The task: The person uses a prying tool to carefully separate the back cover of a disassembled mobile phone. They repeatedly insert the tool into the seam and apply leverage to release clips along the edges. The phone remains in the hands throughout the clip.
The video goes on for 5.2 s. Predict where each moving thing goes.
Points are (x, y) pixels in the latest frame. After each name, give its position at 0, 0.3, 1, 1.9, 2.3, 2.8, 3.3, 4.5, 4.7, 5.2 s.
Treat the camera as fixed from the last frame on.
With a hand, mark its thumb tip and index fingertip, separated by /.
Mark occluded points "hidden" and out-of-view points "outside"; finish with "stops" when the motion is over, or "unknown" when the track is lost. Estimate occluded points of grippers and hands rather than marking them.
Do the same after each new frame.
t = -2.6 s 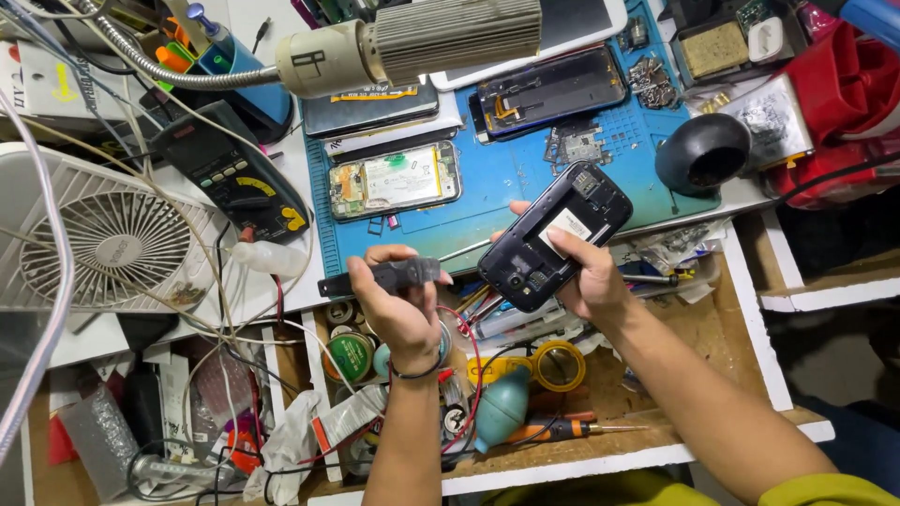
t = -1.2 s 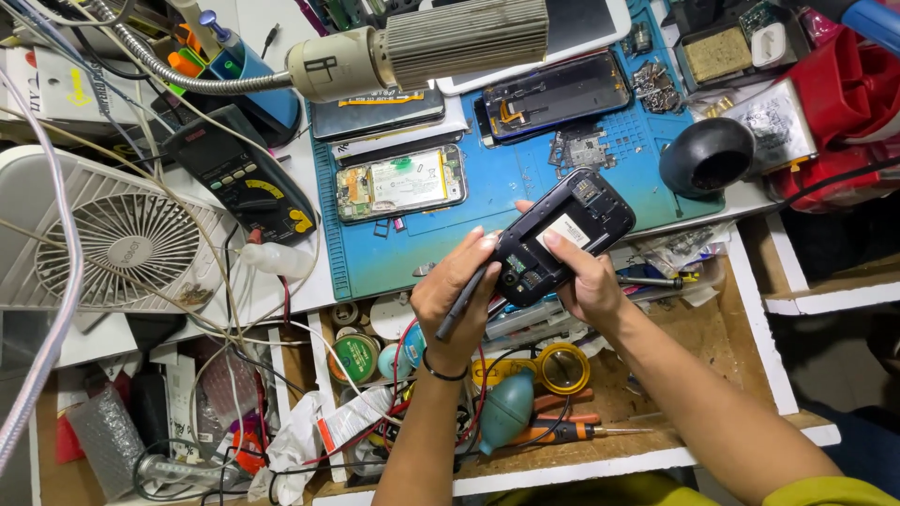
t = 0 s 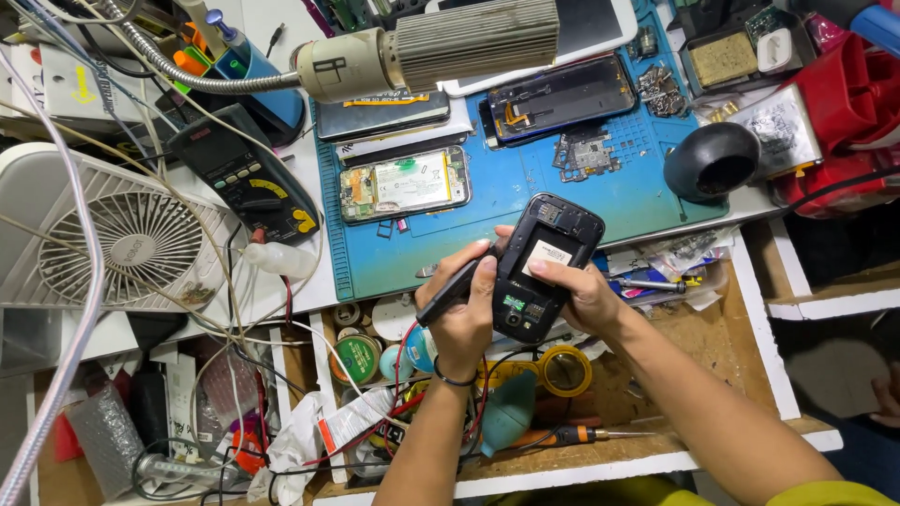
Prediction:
dark smartphone with exposed back and white label: (544, 267) (538, 270) (534, 280) (532, 281) (536, 279) (542, 266) (577, 223) (504, 323) (524, 254) (559, 214)
black prying tool with metal blade: (458, 285) (471, 296) (456, 293) (449, 271) (451, 266) (408, 276) (460, 272) (439, 266) (381, 270) (429, 259)
left hand: (490, 257)/(486, 242) (497, 259)/(494, 244) (484, 257)/(482, 246) (469, 245)/(473, 232) (466, 246)/(474, 235) (435, 252)/(449, 256) (506, 263)/(510, 250) (472, 243)/(483, 254) (373, 246)/(412, 235) (446, 245)/(447, 220)
right hand: (526, 265)/(503, 230) (512, 264)/(496, 241) (503, 272)/(485, 258) (510, 272)/(493, 253) (514, 270)/(496, 249) (529, 263)/(511, 217) (571, 223)/(567, 186) (500, 327)/(491, 338) (518, 253)/(495, 254) (545, 233)/(527, 201)

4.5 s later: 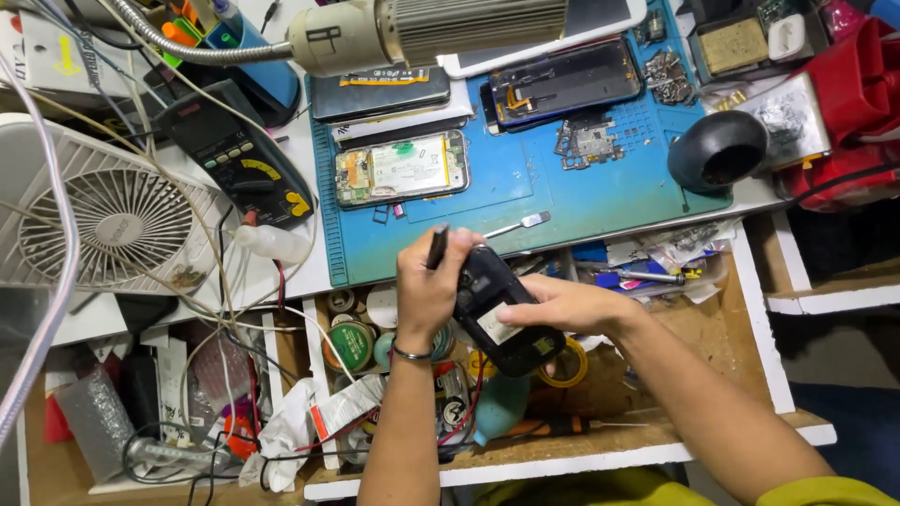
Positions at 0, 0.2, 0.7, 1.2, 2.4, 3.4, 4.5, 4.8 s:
dark smartphone with exposed back and white label: (502, 312) (525, 241) (562, 201) (562, 211) stops
black prying tool with metal blade: (437, 253) (378, 255) (428, 245) (473, 260) (493, 269) (470, 261) (472, 266) (465, 258)
left hand: (472, 229)/(483, 242) (371, 230)/(410, 220) (445, 231)/(447, 205) (504, 241)/(498, 216) (509, 241)/(520, 228) (494, 236)/(498, 221) (497, 242)/(497, 230) (489, 240)/(490, 230)
right hand: (498, 316)/(488, 327) (519, 240)/(496, 241) (547, 221)/(529, 188) (537, 235)/(531, 195) (539, 225)/(536, 193) (533, 254)/(537, 211) (545, 252)/(547, 210) (549, 255)/(548, 209)

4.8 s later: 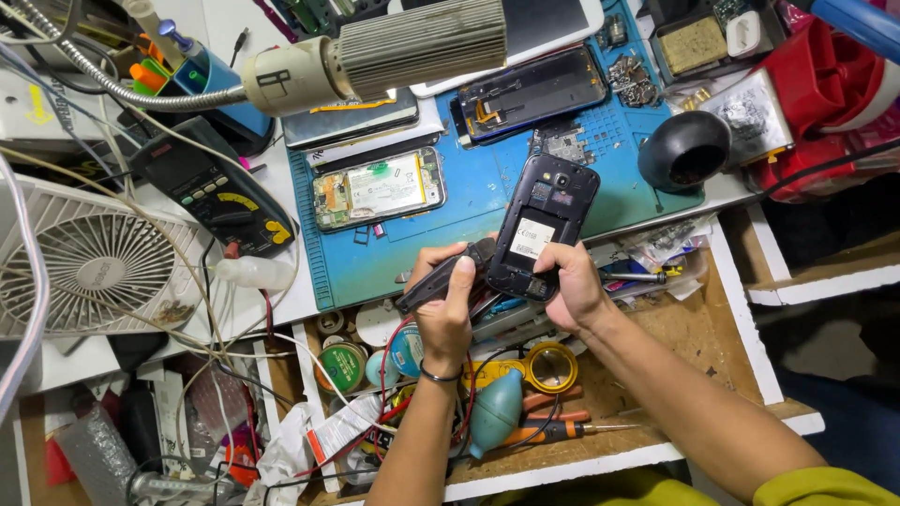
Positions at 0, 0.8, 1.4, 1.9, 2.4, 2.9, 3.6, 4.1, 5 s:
dark smartphone with exposed back and white label: (541, 226) (532, 230) (534, 229) (531, 238) (528, 241) (527, 243) (523, 237) (513, 246) (533, 224)
black prying tool with metal blade: (443, 277) (460, 283) (464, 282) (441, 278) (439, 279) (437, 275) (423, 284) (447, 286) (392, 290)
left hand: (465, 257)/(466, 247) (480, 255)/(478, 236) (483, 254)/(484, 238) (459, 256)/(461, 241) (462, 258)/(464, 245) (453, 256)/(456, 243) (439, 265)/(436, 246) (467, 260)/(464, 244) (394, 257)/(430, 279)
right hand: (527, 267)/(524, 221) (518, 268)/(509, 226) (517, 268)/(510, 232) (523, 280)/(522, 246) (510, 289)/(508, 243) (524, 283)/(510, 239) (512, 277)/(499, 233) (510, 284)/(495, 252) (519, 260)/(503, 216)

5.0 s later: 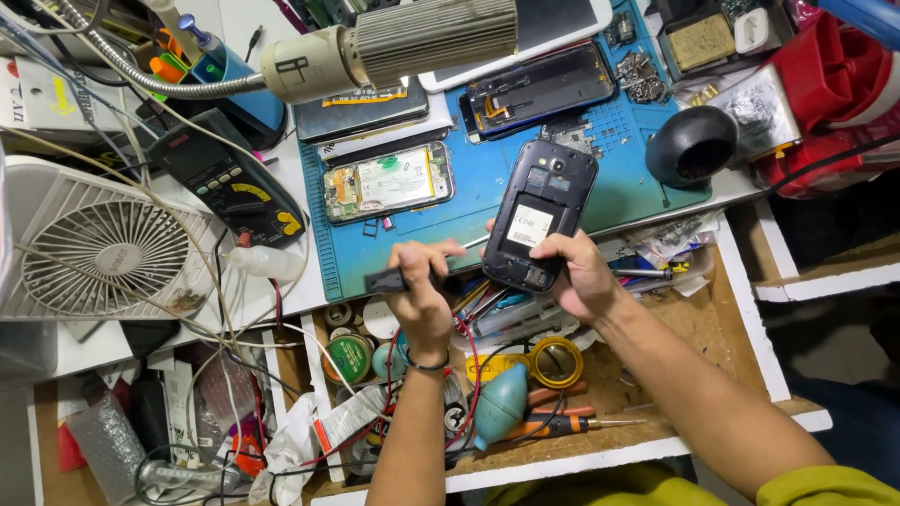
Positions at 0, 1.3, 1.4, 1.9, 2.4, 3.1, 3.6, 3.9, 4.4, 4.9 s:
dark smartphone with exposed back and white label: (540, 216) (537, 216) (524, 241) (490, 216) (563, 220) (563, 210) (553, 220) (544, 226) (541, 229) (532, 236)
black prying tool with metal blade: (401, 280) (428, 261) (410, 259) (380, 264) (445, 270) (402, 268) (455, 285) (458, 282) (473, 287) (434, 266)
left hand: (403, 247)/(438, 269) (469, 240)/(452, 280) (448, 232)/(438, 274) (428, 236)/(410, 275) (506, 257)/(471, 291) (374, 250)/(416, 250) (488, 253)/(481, 232) (492, 253)/(484, 231) (494, 249)/(490, 234) (467, 247)/(465, 232)
right hand: (526, 252)/(511, 208) (529, 212)/(530, 201) (515, 235)/(509, 223) (610, 175)/(506, 198) (549, 223)/(538, 191) (548, 218)/(533, 186) (526, 230)/(514, 204) (524, 231)/(516, 213) (512, 233)/(512, 223) (503, 236)/(501, 223)

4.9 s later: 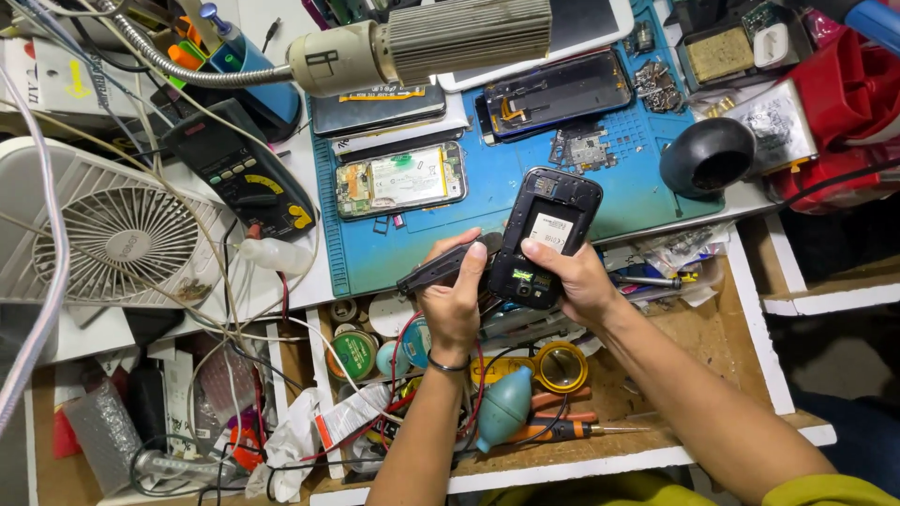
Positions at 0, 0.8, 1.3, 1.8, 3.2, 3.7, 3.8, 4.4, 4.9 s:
dark smartphone with exposed back and white label: (544, 239) (543, 238) (544, 240) (550, 231) (544, 245) (541, 247) (540, 247) (544, 246) (531, 270)
black prying tool with metal blade: (446, 264) (431, 281) (409, 255) (471, 272) (454, 268) (452, 263) (452, 263) (459, 288) (452, 292)
left hand: (480, 247)/(478, 232) (451, 247)/(464, 227) (392, 245)/(403, 218) (498, 253)/(494, 230) (472, 248)/(474, 238) (468, 247)/(478, 235) (470, 247)/(476, 236) (474, 266)/(477, 254) (468, 264)/(467, 249)
right hand: (515, 238)/(513, 225) (526, 240)/(522, 218) (521, 241)/(521, 225) (526, 228)/(524, 216) (518, 247)/(514, 233) (520, 249)/(514, 234) (522, 249)/(515, 232) (526, 242)/(522, 222) (515, 277)/(502, 243)

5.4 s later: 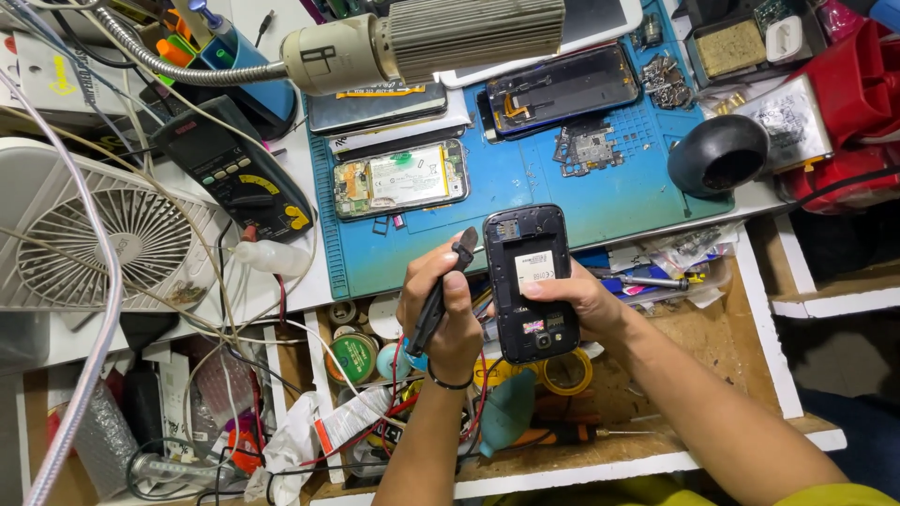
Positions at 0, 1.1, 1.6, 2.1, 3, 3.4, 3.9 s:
dark smartphone with exposed back and white label: (532, 282) (524, 304) (488, 244) (517, 215) stops
black prying tool with metal blade: (440, 297) (418, 274) (372, 276) (400, 261) (407, 271) stops
left hand: (450, 275)/(454, 258) (476, 252)/(438, 283) (409, 235)/(386, 280) (442, 237)/(427, 271) (448, 247)/(434, 280) stops
right hand: (513, 295)/(501, 265) (512, 299)/(492, 312) (563, 227)/(522, 212) (615, 189)/(559, 167) (606, 204)/(577, 163) stops

